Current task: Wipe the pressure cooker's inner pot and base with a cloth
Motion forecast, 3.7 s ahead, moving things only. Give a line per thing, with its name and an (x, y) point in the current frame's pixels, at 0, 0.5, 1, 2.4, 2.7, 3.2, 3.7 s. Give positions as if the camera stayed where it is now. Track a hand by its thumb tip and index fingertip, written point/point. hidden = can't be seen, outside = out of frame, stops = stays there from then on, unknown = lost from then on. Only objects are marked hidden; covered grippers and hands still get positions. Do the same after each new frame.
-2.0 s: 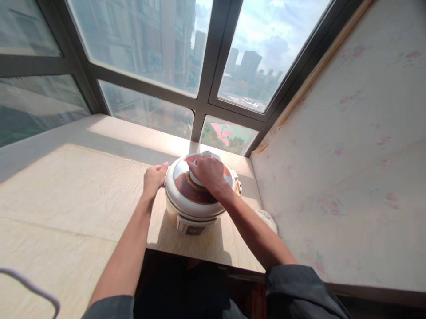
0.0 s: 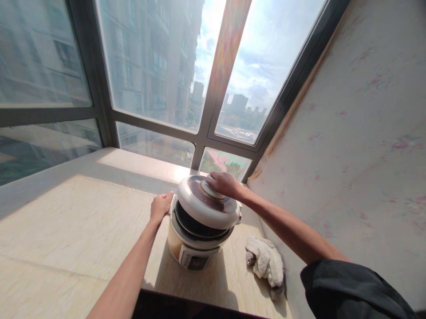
round pressure cooker lid: (208, 200) (236, 166) (239, 182) (232, 200) stops
right hand: (207, 181)/(211, 181) (241, 152)/(242, 161) (243, 169)/(245, 172) (236, 189)/(236, 189) (234, 192)/(234, 191) (228, 193)/(232, 192) (247, 200)/(244, 197)

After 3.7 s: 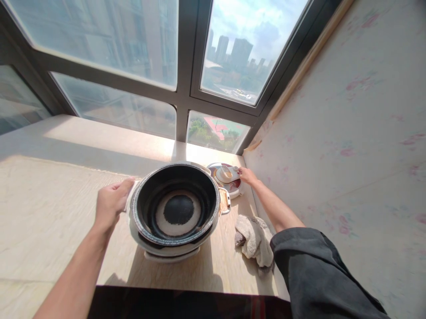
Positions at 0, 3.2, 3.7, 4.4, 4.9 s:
black and copper inner pot: (176, 205) (132, 212) (122, 221) (121, 221) (111, 222)
right hand: (241, 176)/(237, 172) (172, 186)/(177, 177) (171, 187)/(175, 181) (189, 175)/(181, 180) (193, 178)/(193, 177)

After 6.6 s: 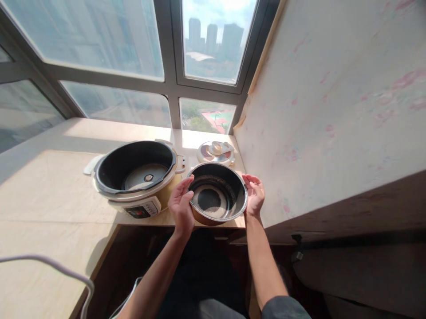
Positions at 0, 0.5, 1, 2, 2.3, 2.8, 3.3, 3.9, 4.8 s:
black and copper inner pot: (216, 192) (211, 195) (210, 193) (207, 196) stops
gold and white pressure cooker base: (136, 179) (136, 179) (136, 179) (136, 179) (139, 179) (126, 170) (121, 169) stops
crumpled off-white cloth: (235, 197) (235, 197) (235, 197) (235, 197) (235, 197) (235, 197) (235, 197) (242, 189) (250, 208)
left hand: (192, 191)/(189, 180) (188, 199)/(186, 191) (188, 197)/(188, 192) (170, 196)/(171, 190) (161, 194)/(167, 189) (143, 183)/(148, 179) (182, 191)/(174, 185) (184, 197)/(182, 184) (184, 193)/(187, 194)
right hand: (250, 183)/(252, 179) (243, 184)/(245, 179) (240, 183)/(244, 178) (223, 172)/(225, 167) (179, 175)/(183, 160) (159, 173)/(161, 154) (193, 169)/(193, 156) (230, 190)/(237, 182) (252, 198)/(254, 198)

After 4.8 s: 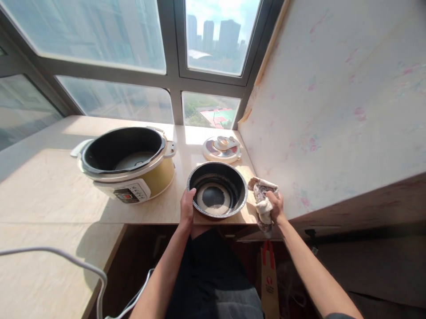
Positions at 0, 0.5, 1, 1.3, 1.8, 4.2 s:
crumpled off-white cloth: (264, 202) (235, 172) (216, 206) (232, 190) (211, 175) (216, 203)
left hand: (195, 188)/(197, 189) (193, 188)/(197, 184) (193, 190)/(197, 184) (195, 190)/(196, 176) stops
right hand: (265, 191)/(267, 193) (239, 157)/(241, 159) (202, 206)/(201, 204) (226, 198)/(223, 199) (198, 191)/(199, 191) (211, 204)/(200, 201)

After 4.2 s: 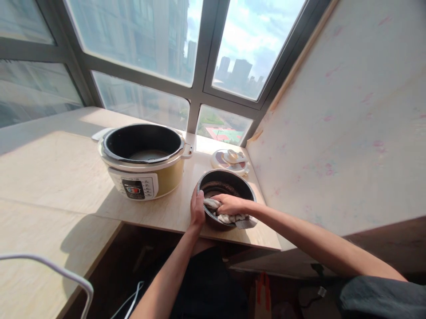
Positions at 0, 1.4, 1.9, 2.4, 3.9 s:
crumpled off-white cloth: (227, 214) (254, 191) (263, 220) hidden (182, 211)
left hand: (200, 190)/(205, 183) (202, 190)/(203, 180) (202, 190)/(203, 180) (197, 222)/(191, 205) (182, 211)/(174, 204)
right hand: (219, 214)/(208, 210) (249, 180)/(240, 176) (272, 211)/(270, 207) unknown

